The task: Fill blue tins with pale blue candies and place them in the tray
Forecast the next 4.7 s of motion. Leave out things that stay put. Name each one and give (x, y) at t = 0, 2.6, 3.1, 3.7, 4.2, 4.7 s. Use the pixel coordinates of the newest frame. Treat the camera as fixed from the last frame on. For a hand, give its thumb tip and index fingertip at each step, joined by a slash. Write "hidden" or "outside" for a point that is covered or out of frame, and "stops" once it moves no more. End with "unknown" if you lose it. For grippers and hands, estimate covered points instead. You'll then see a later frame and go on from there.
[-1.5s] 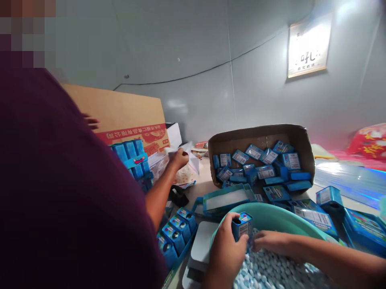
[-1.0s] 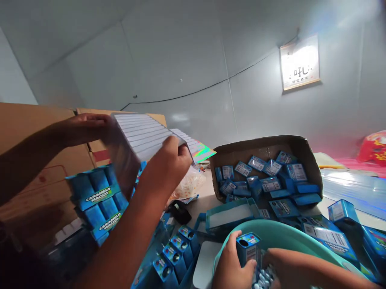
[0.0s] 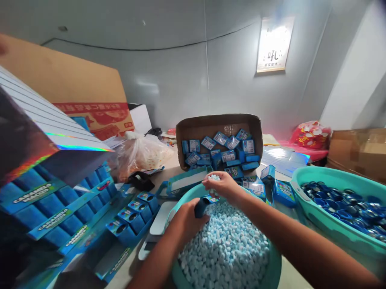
right hand: (202, 182)/(205, 184) (200, 175)/(189, 175) unknown

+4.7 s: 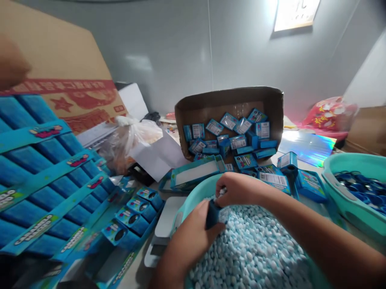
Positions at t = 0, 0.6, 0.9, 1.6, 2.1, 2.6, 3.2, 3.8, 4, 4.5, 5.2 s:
blue candy tin: (215, 214) (218, 211) (220, 216) (218, 214) (218, 211) (214, 223) (216, 222) (214, 215) (214, 215) (213, 213) (213, 217)
left hand: (223, 224)/(222, 207) (224, 228)/(221, 210) (224, 227)/(220, 209) (223, 223)/(219, 206) (232, 214)/(214, 183) (227, 210)/(215, 189) (220, 206)/(216, 193) (221, 208)/(213, 195) (224, 212)/(217, 196) (222, 213)/(217, 196) (225, 209)/(223, 191)
right hand: (219, 205)/(219, 202) (210, 192)/(219, 194) (208, 171)/(217, 184) (216, 162)/(218, 187) (215, 159)/(216, 187) (211, 161)/(209, 191) (215, 160)/(210, 192) (224, 197)/(230, 203) (222, 205)/(226, 210) (219, 203)/(218, 204) (211, 208)/(210, 217)

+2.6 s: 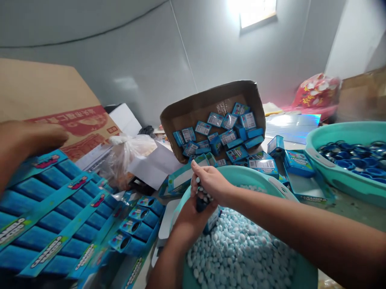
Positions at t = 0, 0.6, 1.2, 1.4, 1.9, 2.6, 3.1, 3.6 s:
blue candy tin: (208, 215) (209, 214) (207, 208) (206, 208) (206, 206) (203, 209) (170, 191) (161, 211)
left hand: (217, 201)/(207, 184) (210, 198)/(208, 188) (211, 200)/(206, 191) (213, 203)/(209, 191) (213, 205)/(209, 191) (213, 200)/(212, 185) (167, 191)/(160, 182) (157, 207)/(155, 206)
right hand: (190, 159)/(195, 186) (191, 157)/(195, 187) (214, 189)/(218, 194) (213, 198)/(215, 201) (209, 196)/(209, 198) (201, 202)/(200, 210) (201, 171)/(206, 178) unknown

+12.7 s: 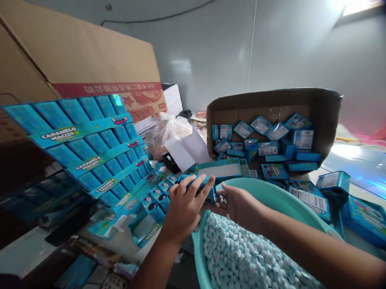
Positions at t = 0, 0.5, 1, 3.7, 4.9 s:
blue candy tin: (206, 189) (186, 197) (186, 203) stops
left hand: (202, 196)/(216, 178) (195, 201)/(169, 176) (177, 200)/(170, 185) unknown
right hand: (220, 185)/(216, 192) (222, 225)/(224, 221) (239, 244)/(231, 242) unknown

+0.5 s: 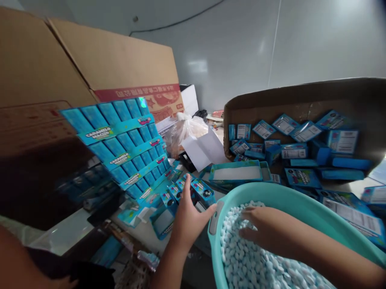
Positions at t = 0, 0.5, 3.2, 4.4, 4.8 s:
left hand: (212, 202)/(187, 175) (195, 199)/(188, 184) unknown
right hand: (240, 230)/(242, 226) (260, 255)/(251, 250) unknown

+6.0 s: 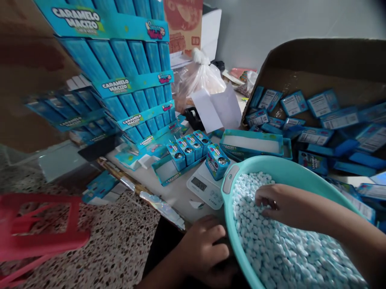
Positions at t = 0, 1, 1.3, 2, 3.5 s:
blue candy tin: (217, 161) (217, 161) (217, 161) (217, 161) (163, 171)
right hand: (268, 210)/(263, 211) (267, 214)/(266, 211) (267, 211)/(266, 210) (269, 214)/(264, 211) (280, 152)/(276, 158)

